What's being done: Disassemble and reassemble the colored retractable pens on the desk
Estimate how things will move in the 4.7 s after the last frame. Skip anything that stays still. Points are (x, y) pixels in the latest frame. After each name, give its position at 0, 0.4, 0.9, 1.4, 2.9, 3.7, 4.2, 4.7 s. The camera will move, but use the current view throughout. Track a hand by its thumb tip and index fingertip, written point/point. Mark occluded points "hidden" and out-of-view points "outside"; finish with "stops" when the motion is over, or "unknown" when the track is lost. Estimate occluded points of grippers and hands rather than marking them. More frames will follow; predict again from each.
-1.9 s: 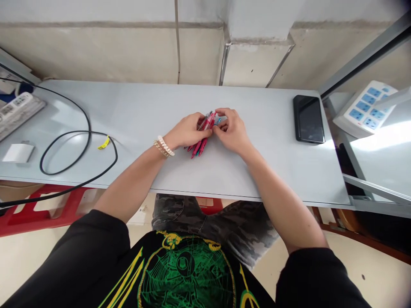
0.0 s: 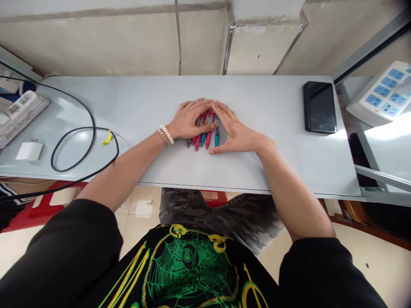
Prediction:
teal retractable pen: (217, 133) (217, 133) (217, 127) (219, 121) (204, 110) stops
left hand: (215, 126)/(217, 104) (213, 125)/(215, 105) (212, 128)/(215, 105) (211, 125)/(212, 107) (199, 102)/(196, 110) (200, 100)/(193, 109) stops
right hand: (209, 153)/(206, 105) (210, 155)/(207, 106) (217, 136)/(206, 112) (215, 128)/(212, 117) (212, 110)/(209, 117) (212, 111)/(211, 112) (211, 113)/(212, 109) (210, 113)/(209, 115)

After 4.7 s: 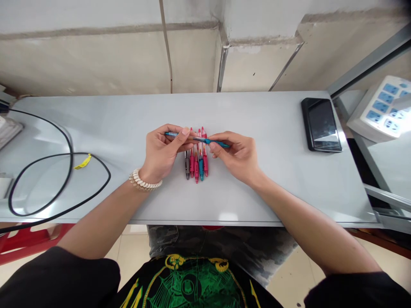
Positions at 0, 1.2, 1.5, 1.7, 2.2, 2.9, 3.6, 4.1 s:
teal retractable pen: (199, 139) (195, 147) (195, 148) (197, 151) (195, 152) (216, 141) stops
left hand: (193, 128)/(186, 134) (189, 124)/(184, 133) (188, 125)/(182, 131) (186, 124)/(177, 120) (174, 115)/(169, 118) (180, 122)/(180, 125) (184, 124)/(181, 128) (186, 123)/(181, 129)
right hand: (208, 144)/(206, 142) (201, 157)/(198, 151) (202, 160)/(197, 159) (200, 162)/(197, 162) (196, 167)/(196, 162) (215, 144)/(213, 142) stops

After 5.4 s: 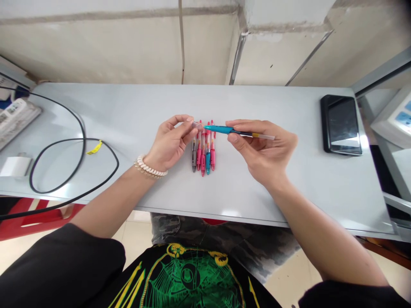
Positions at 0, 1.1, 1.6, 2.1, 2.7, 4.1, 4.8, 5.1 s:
teal retractable pen: (225, 130) (214, 133) (213, 134) (214, 133) (214, 133) (214, 137) (215, 138) (214, 133)
left hand: (197, 116)/(189, 120) (201, 119)/(188, 124) (203, 119)/(185, 125) (202, 118)/(186, 124) (202, 118)/(187, 124) (204, 122)/(191, 126) (206, 125)/(191, 128) (199, 118)/(184, 123)
right hand: (229, 135)/(230, 130) (221, 144)/(219, 144) (218, 145)/(221, 146) (220, 141)/(221, 139) (217, 144)/(220, 131) (220, 143)/(216, 141) (220, 144)/(214, 141) (221, 141)/(218, 138)

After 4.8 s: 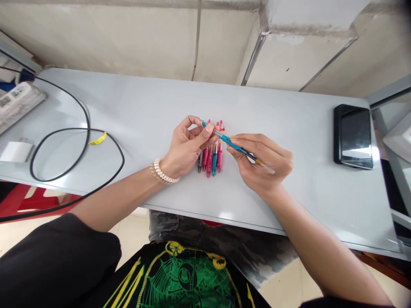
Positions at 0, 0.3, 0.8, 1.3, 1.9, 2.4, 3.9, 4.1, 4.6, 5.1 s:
teal retractable pen: (226, 139) (226, 136) (245, 136) (219, 136) (217, 131) stops
left hand: (218, 125)/(200, 127) (212, 118)/(194, 121) (211, 117)/(188, 107) (206, 114)/(187, 104) (209, 115)/(187, 102) (219, 121)/(201, 122) (213, 119)/(198, 121) stops
right hand: (231, 147)/(227, 143) (233, 144)/(231, 140) (235, 141)/(233, 139) (223, 153)/(216, 144) (229, 144)/(230, 147) (235, 141)/(227, 140) (229, 143)/(228, 137) (231, 143)/(227, 137) stops

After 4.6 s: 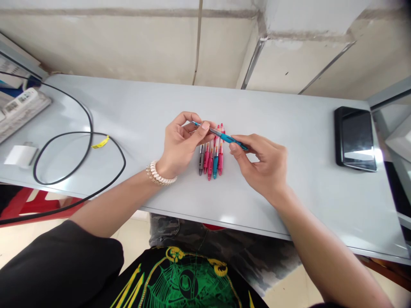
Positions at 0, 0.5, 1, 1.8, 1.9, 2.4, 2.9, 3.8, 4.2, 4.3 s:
teal retractable pen: (220, 135) (220, 135) (220, 138) (211, 143) (210, 142) (185, 125) (157, 113) (156, 122) stops
pink retractable pen: (221, 151) (221, 151) (221, 151) (221, 151) (221, 151) (221, 151) (223, 149) (221, 139) (218, 134) (217, 134)
left hand: (215, 122)/(199, 124) (215, 124)/(200, 125) (216, 127)/(200, 126) (209, 119)/(203, 108) (208, 118)/(204, 109) (191, 106)/(179, 82) (170, 121)/(163, 113) (217, 124)/(215, 117) (213, 115)/(207, 121) (213, 116)/(206, 122)
right hand: (232, 146)/(227, 139) (230, 147)/(226, 137) (228, 149)/(225, 144) (218, 161)/(218, 154) (220, 157)/(219, 148) (223, 149)/(225, 146) (220, 157)/(220, 162) (223, 151)/(225, 147) (230, 141)/(225, 157) (228, 142)/(220, 152)

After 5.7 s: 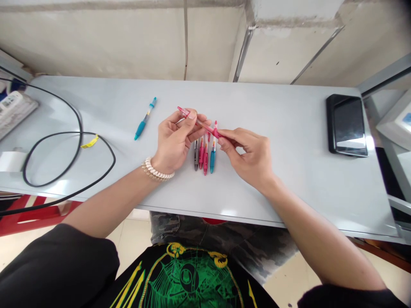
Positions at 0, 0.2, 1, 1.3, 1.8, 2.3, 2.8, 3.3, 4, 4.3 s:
pink retractable pen: (207, 127) (207, 129) (209, 129) (209, 128) (211, 129) (211, 129) (216, 128) (222, 134) (219, 136) (218, 133)
left hand: (200, 111)/(197, 118) (199, 112)/(198, 117) (204, 109)/(198, 121) (203, 111)/(199, 120) (195, 105)/(192, 114) (200, 108)/(194, 116) (185, 101)/(182, 107) (186, 101)/(185, 108) (185, 103)/(186, 110) (183, 105)/(186, 110)
right hand: (220, 138)/(212, 135) (216, 142)/(212, 134) (219, 141)/(213, 140) (219, 139)/(213, 140) (224, 137)/(218, 136) (226, 141)/(209, 131) (230, 136)/(213, 131) (227, 142)/(217, 114) (227, 143)/(212, 122) (226, 143)/(208, 130)

